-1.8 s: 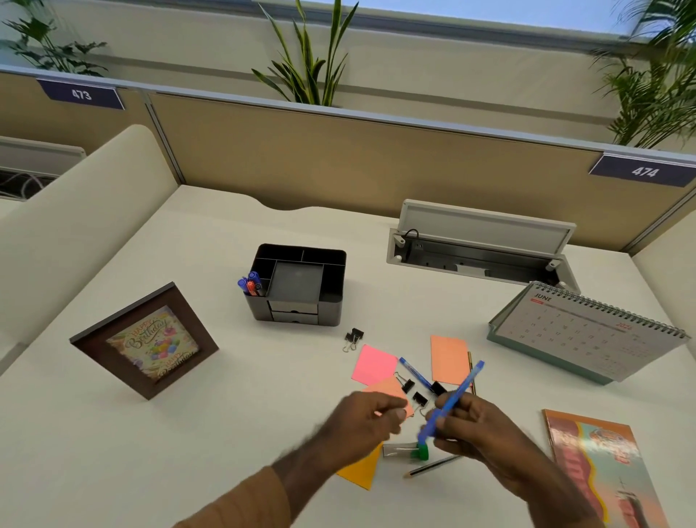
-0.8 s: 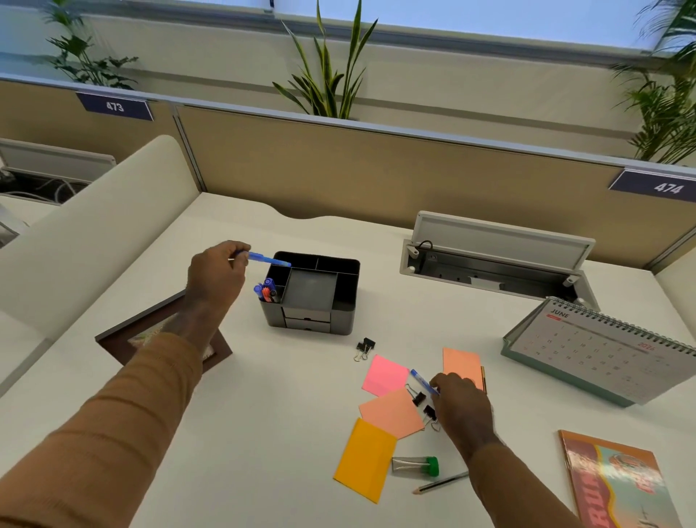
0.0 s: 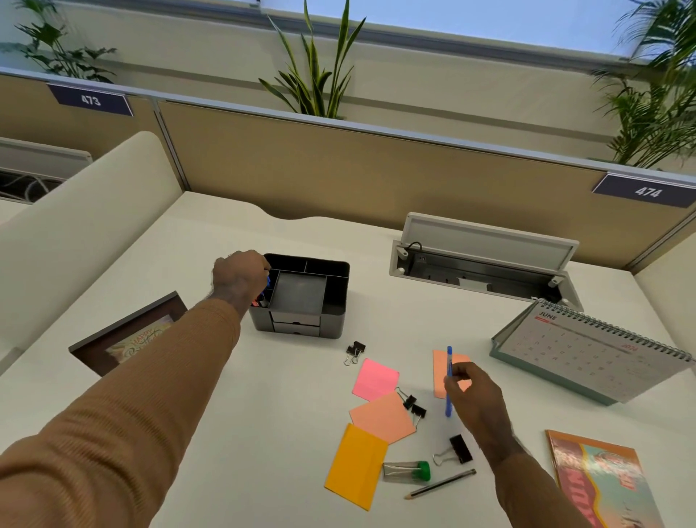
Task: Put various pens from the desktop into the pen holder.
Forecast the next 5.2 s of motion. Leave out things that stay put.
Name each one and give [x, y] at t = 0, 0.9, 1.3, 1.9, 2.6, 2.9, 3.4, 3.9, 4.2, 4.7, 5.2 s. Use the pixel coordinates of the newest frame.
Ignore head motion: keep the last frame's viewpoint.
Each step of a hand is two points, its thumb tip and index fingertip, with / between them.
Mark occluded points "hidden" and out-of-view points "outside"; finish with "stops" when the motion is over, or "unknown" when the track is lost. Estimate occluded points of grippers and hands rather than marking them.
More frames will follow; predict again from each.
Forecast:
blue pen: [449, 381] [422, 350] [407, 347] [259, 265] [261, 268] stops
gold and black pencil: [481, 396] [481, 396] [481, 396] [481, 396] [501, 416] [533, 409] [435, 368] [411, 337] [289, 246] [292, 261] hidden
left hand: [258, 270]/[267, 267] [368, 344]/[374, 338] [361, 333]/[366, 323] [240, 251]/[245, 244] [268, 273]/[270, 271] [295, 270]/[298, 260] [390, 366]/[399, 360] [362, 333]/[366, 326] [269, 239]/[270, 233] [276, 246]/[285, 243] [288, 263]/[295, 262]
right hand: [449, 377]/[448, 371] [432, 358]/[436, 349] [416, 363]/[417, 345] [475, 416]/[485, 413] [502, 439]/[498, 446] [503, 406]/[501, 400] [419, 365]/[420, 354] [421, 372]/[430, 351] [454, 463]/[444, 450] [458, 510]/[453, 485] [468, 524]/[463, 497]

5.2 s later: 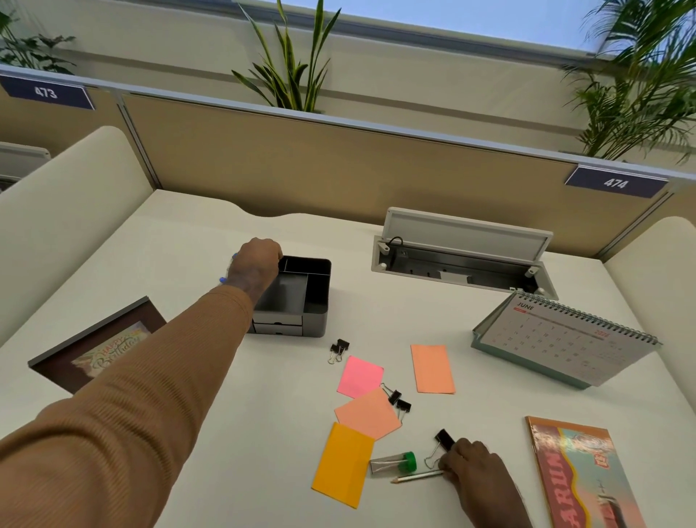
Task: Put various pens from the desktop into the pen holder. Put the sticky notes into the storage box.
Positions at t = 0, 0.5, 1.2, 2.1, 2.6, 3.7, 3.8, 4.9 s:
black pencil: [424, 475] [480, 404] [352, 317] hidden hidden [285, 264] stops
left hand: [266, 262]/[274, 261] [282, 251]/[290, 240] [324, 299]/[329, 294] [258, 268]/[264, 268] [264, 268]/[270, 267] [331, 347]/[339, 335] [334, 362]/[340, 350] [346, 418]/[340, 392]
right hand: [454, 513]/[449, 488] [490, 436]/[481, 426] [408, 353]/[400, 344] [403, 434]/[398, 407] [364, 419]/[382, 386] [359, 419]/[382, 383] [365, 407]/[381, 383] [368, 427]/[374, 395]

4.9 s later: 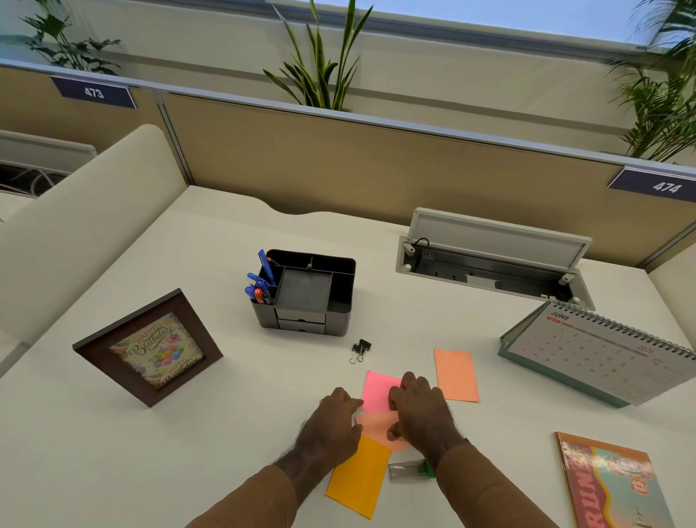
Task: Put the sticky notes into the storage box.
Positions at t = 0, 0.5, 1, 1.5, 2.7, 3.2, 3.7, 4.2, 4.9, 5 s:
peach sticky note: [380, 427] [388, 422] [345, 260] [338, 262] stops
salmon orange sticky note: [457, 375] [457, 375] [457, 375] [455, 370] [417, 317] [340, 246] [343, 263] [337, 267] stops
yellow sticky note: [359, 477] [359, 477] [359, 477] [359, 477] [359, 477] [354, 455] [354, 452] [377, 421] [395, 312] [386, 314]
left hand: [366, 419]/[361, 392] [368, 406]/[366, 392] [318, 255]/[324, 248] [321, 263]/[326, 261] [391, 310]/[395, 306] [320, 236]/[325, 230] [325, 259]/[331, 260] [325, 262]/[335, 256] [375, 284]/[384, 282] [372, 280]/[379, 275]
right hand: [388, 430]/[395, 398] [399, 416]/[405, 407] [455, 365]/[454, 362] [458, 393]/[469, 368] [425, 328]/[430, 322] [366, 452]/[368, 441] [369, 457]/[367, 465] [391, 420]/[400, 414] [424, 341]/[421, 333] [424, 341]/[420, 332]

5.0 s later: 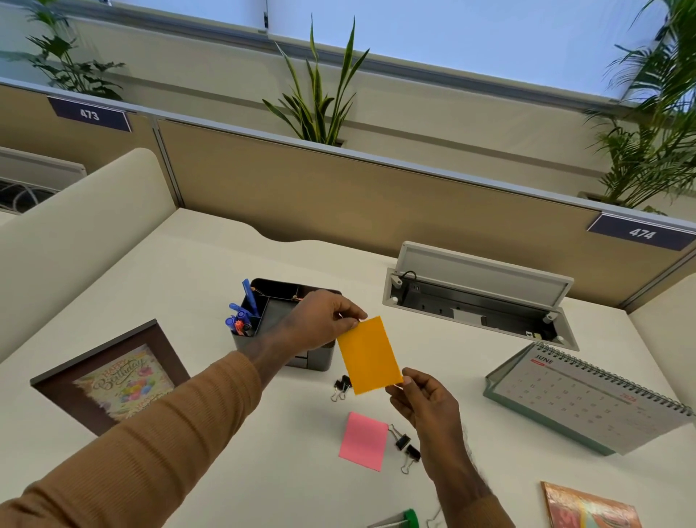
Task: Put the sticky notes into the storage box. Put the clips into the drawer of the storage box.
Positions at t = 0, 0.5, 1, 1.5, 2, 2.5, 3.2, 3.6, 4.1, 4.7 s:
yellow sticky note: [369, 355] [319, 285] [321, 294] [324, 299] stops
pink sticky note: [363, 441] [363, 441] [361, 438] [359, 441] [366, 436] [368, 357] [327, 295] hidden hidden hidden
clear tube with green cap: [397, 521] [397, 521] [397, 521] [397, 521] [397, 521] [397, 521] [397, 521] [397, 521] [397, 521] [407, 503]
left hand: [356, 318]/[364, 312] [310, 264]/[319, 262] [315, 279]/[322, 275] [307, 301]/[322, 287] [332, 312]/[344, 303] [360, 339]/[367, 333] [319, 292]/[326, 280] [312, 298]/[322, 294] [320, 309]/[333, 299] [342, 462]/[356, 442]
right hand: [407, 383]/[403, 373] [388, 427]/[378, 420] [369, 446]/[367, 418] [354, 519]/[371, 450] [375, 441]/[373, 438] [390, 381]/[388, 373] [427, 416]/[422, 406] [443, 427]/[439, 418] [450, 492]/[445, 467] [393, 506]/[395, 489]

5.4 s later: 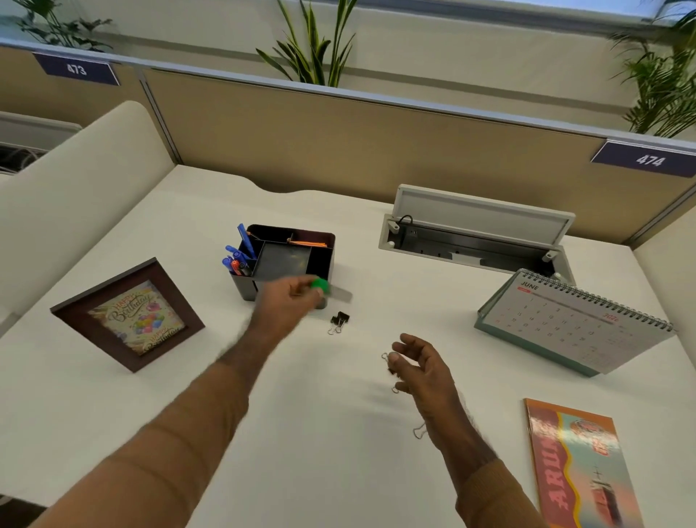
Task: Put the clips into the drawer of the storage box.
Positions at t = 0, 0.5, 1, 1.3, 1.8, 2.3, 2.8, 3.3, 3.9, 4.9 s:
clear tube with green cap: [331, 291] [320, 268] stops
translucent organizer drawer: [279, 284] [279, 284] [279, 284] [279, 284] [279, 284] [265, 284] [258, 292] [250, 304] [263, 308] [263, 308]
large black binder clip: [420, 430] [420, 430] [420, 430] [420, 430] [420, 430] [420, 430] [420, 430] [420, 430] [430, 419] [296, 333]
left hand: [319, 291]/[318, 281] [324, 266]/[321, 258] [318, 272]/[313, 264] [316, 253]/[316, 249] [273, 302]/[276, 301] [282, 290]/[290, 293] [273, 292]/[282, 309] [265, 316]/[271, 328] [265, 381]/[269, 381] [286, 325]/[284, 322]
right hand: [392, 356]/[400, 337] [409, 378]/[405, 369] [429, 393]/[425, 382] [408, 356]/[403, 347] [310, 292]/[304, 271] [305, 293]/[297, 272] [302, 296]/[299, 273] [351, 307]/[350, 283] [427, 428]/[421, 402] [392, 362]/[390, 355]

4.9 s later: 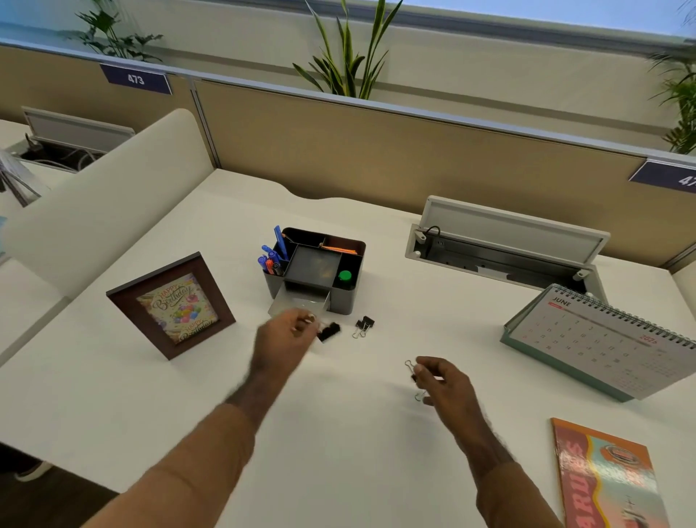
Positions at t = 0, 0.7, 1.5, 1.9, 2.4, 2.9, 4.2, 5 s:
large black binder clip: [327, 331] [312, 314] [296, 295] [296, 295] hidden hidden hidden hidden
black binder clip: [420, 395] [429, 385] [408, 368] [368, 354] [300, 298] hidden hidden hidden
black binder clip: [413, 372] [413, 372] hidden hidden [414, 371] [419, 375] [304, 318] [307, 320]
pair of small black binder clips: [363, 326] [363, 326] [363, 326] [363, 326] [363, 326] [363, 326] [363, 326] [380, 346]
left hand: [317, 324]/[315, 320] [290, 307]/[292, 311] [345, 328]/[347, 322] [364, 349]/[367, 340] [296, 298]/[299, 295] [303, 305]/[305, 305] [300, 299]/[299, 304] [306, 302]/[314, 300]
right hand: [418, 368]/[416, 361] [421, 386]/[429, 382] [410, 371]/[412, 361] [374, 348]/[376, 341] [414, 382]/[413, 360] [419, 386]/[415, 375] [379, 346]/[374, 321] [388, 354]/[381, 343]

